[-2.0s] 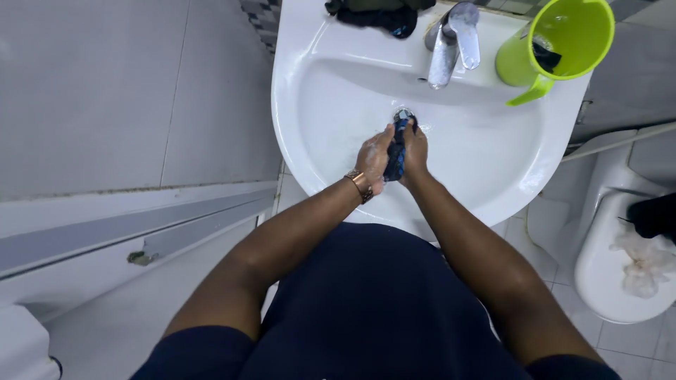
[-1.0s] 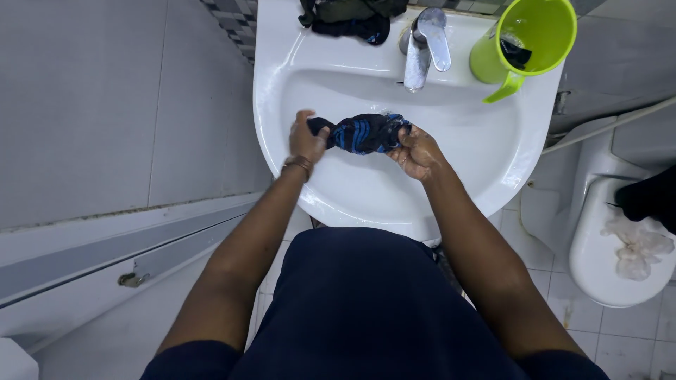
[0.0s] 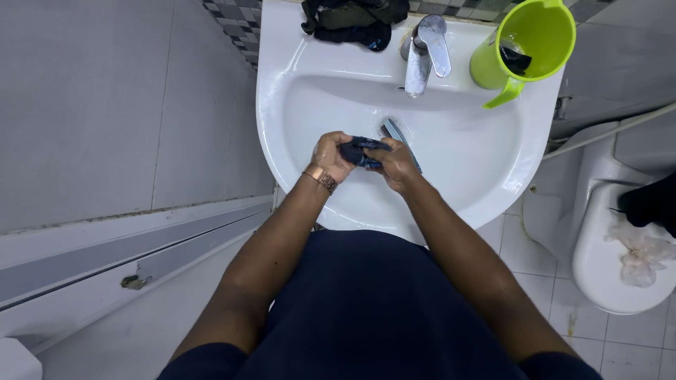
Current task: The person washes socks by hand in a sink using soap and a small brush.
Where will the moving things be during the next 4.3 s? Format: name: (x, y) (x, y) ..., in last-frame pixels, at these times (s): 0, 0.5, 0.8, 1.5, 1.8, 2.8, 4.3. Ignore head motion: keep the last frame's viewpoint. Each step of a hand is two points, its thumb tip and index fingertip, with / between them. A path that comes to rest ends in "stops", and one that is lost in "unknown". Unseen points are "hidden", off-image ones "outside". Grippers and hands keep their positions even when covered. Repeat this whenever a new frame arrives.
black sock with blue pattern: (362, 152) (360, 159) (361, 161) (361, 167) (359, 160) stops
left hand: (347, 137)/(349, 134) (342, 154)/(336, 138) (367, 161)/(358, 142) (357, 168)/(350, 152) (343, 158)/(341, 143) (348, 127)/(352, 139) (361, 163)/(361, 142)
right hand: (368, 149)/(371, 150) (368, 158)/(372, 141) (372, 157)/(371, 144) (369, 165)/(371, 156) (367, 161)/(373, 149) (357, 162)/(355, 149) (374, 155)/(366, 155)

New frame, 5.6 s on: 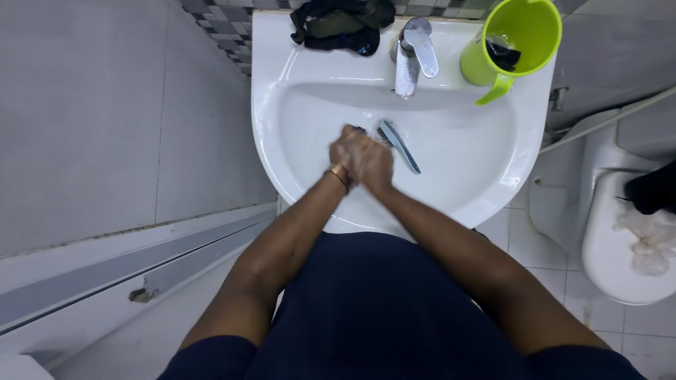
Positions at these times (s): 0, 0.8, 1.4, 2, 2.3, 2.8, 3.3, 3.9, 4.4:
black sock with blue pattern: (359, 133) (372, 148) (359, 155) (347, 152) (344, 163) (338, 167) (331, 164) stops
small light blue scrub brush: (399, 146) (399, 146) (399, 146) (399, 146) (399, 146) (385, 137) (387, 142) (350, 168) (338, 162)
left hand: (359, 129)/(363, 135) (294, 144)/(297, 136) (285, 144)/(284, 138) (292, 139)/(292, 142) (293, 169)/(286, 160) (297, 174)/(309, 172) (284, 169)/(287, 160) (290, 173)/(297, 164) (296, 184)/(305, 186)
right hand: (351, 146)/(352, 152) (450, 123)/(450, 127) (425, 142)/(421, 137) (407, 148)/(401, 148) (402, 148)/(400, 143) (405, 158)/(410, 142) (402, 164)/(406, 157) (372, 185)/(359, 160) (363, 172)/(358, 148)

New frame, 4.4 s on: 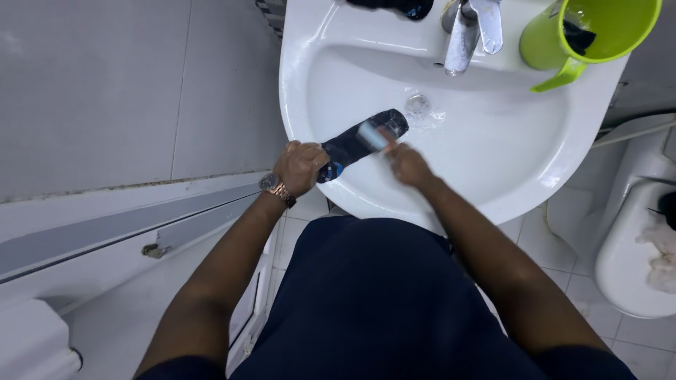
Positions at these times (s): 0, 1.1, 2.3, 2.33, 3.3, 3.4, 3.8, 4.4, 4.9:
black sock with blue pattern: (357, 144) (360, 140) (366, 133) (366, 132) (364, 135) (365, 135) (363, 141) (373, 135) (374, 133)
small light blue scrub brush: (376, 140) (383, 133) (345, 127) (338, 136) (367, 138) (352, 158) (395, 130) (383, 142) (377, 137)
left hand: (316, 157)/(326, 160) (340, 194)/(343, 172) (345, 195)/(342, 166) (345, 195)/(342, 166) (345, 195)/(342, 167) (345, 196)/(342, 168) (345, 191)/(338, 171) (344, 174)/(345, 169) (351, 174)/(348, 167)
right hand: (390, 153)/(388, 125) (390, 152)/(392, 122) (365, 150)/(361, 122) (364, 152)/(359, 125) (382, 161)/(380, 133) (378, 172)/(372, 144) (409, 138)/(409, 128) (389, 155)/(386, 136) (388, 148)/(388, 130)

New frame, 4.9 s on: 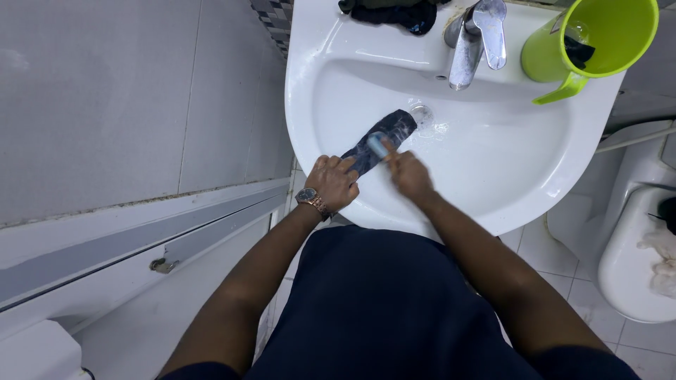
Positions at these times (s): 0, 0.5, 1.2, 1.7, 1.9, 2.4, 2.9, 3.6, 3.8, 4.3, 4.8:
black sock with blue pattern: (376, 144) (381, 141) (390, 154) (390, 157) (394, 154) (398, 153) (397, 149) (390, 149) (392, 148) (396, 154) (386, 169)
small light blue scrub brush: (380, 149) (358, 161) (403, 139) (403, 139) (394, 156) (419, 143) (434, 134) (404, 142) (408, 146) (425, 135) (452, 129)
left hand: (354, 184)/(351, 177) (349, 189)/(348, 185) (365, 183)/(365, 176) (370, 183)/(371, 167) (368, 177)/(368, 172) (369, 172)/(363, 180) (368, 172)/(362, 177) (365, 174)/(367, 163) (367, 173)/(362, 177) (372, 166)/(371, 165) (363, 158)/(360, 156)
right hand: (389, 158)/(389, 140) (372, 166)/(368, 144) (404, 146)/(405, 126) (413, 147)/(416, 127) (399, 171)/(393, 150) (419, 156)/(416, 135) (437, 148)/(439, 126) (408, 157)/(412, 131) (419, 158)/(416, 137) (429, 155)/(435, 132) (445, 151)/(444, 147)

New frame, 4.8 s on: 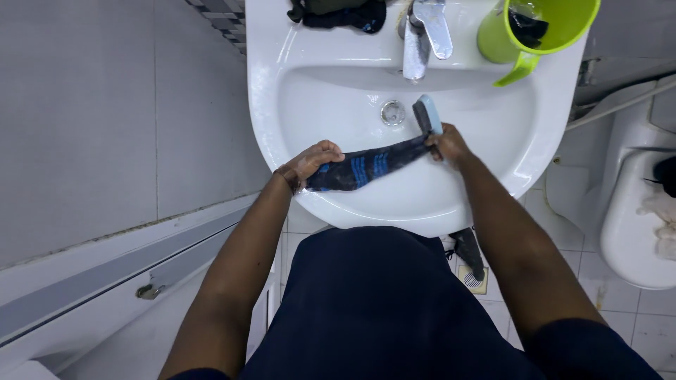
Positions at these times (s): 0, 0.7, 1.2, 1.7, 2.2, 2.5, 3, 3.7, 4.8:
black sock with blue pattern: (369, 166) (383, 152) (387, 150) (388, 147) (387, 145) (385, 145) (381, 149) stops
small light blue scrub brush: (429, 119) (407, 132) (412, 137) (384, 148) (371, 159) (415, 125) (382, 148) (404, 119) (368, 148)
left hand: (341, 157)/(339, 156) (348, 167)/(339, 163) (342, 173)/(342, 156) (349, 187)/(360, 176) (357, 191)/(357, 178) (358, 190)/(358, 176) (360, 194)/(353, 174) (361, 194)/(357, 176) (360, 196)/(355, 179)
right hand: (425, 141)/(424, 137) (407, 138)/(417, 118) (412, 141)/(414, 123) (393, 155)/(389, 136) (378, 171)/(373, 155) (415, 132)/(417, 114) (393, 157)/(386, 149) (411, 127)/(412, 115) (379, 152)/(373, 139)

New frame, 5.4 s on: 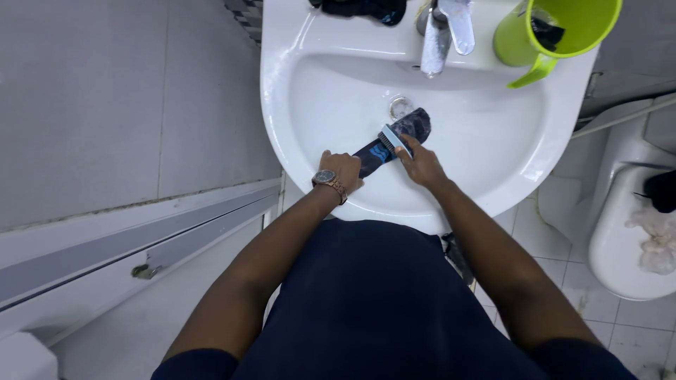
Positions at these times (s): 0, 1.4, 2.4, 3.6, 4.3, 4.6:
small light blue scrub brush: (395, 141) (399, 143) (388, 167) (432, 177) (404, 146) (411, 153)
left hand: (360, 183)/(351, 175) (365, 183)/(353, 151) (366, 185)/(364, 151) (362, 182)/(372, 168) (365, 191)/(368, 189) (364, 194)/(360, 191)
right hand: (397, 147)/(405, 133) (401, 148)/(404, 129) (393, 174)/(391, 155) (437, 192)/(425, 172) (418, 151)/(416, 134) (417, 158)/(416, 143)

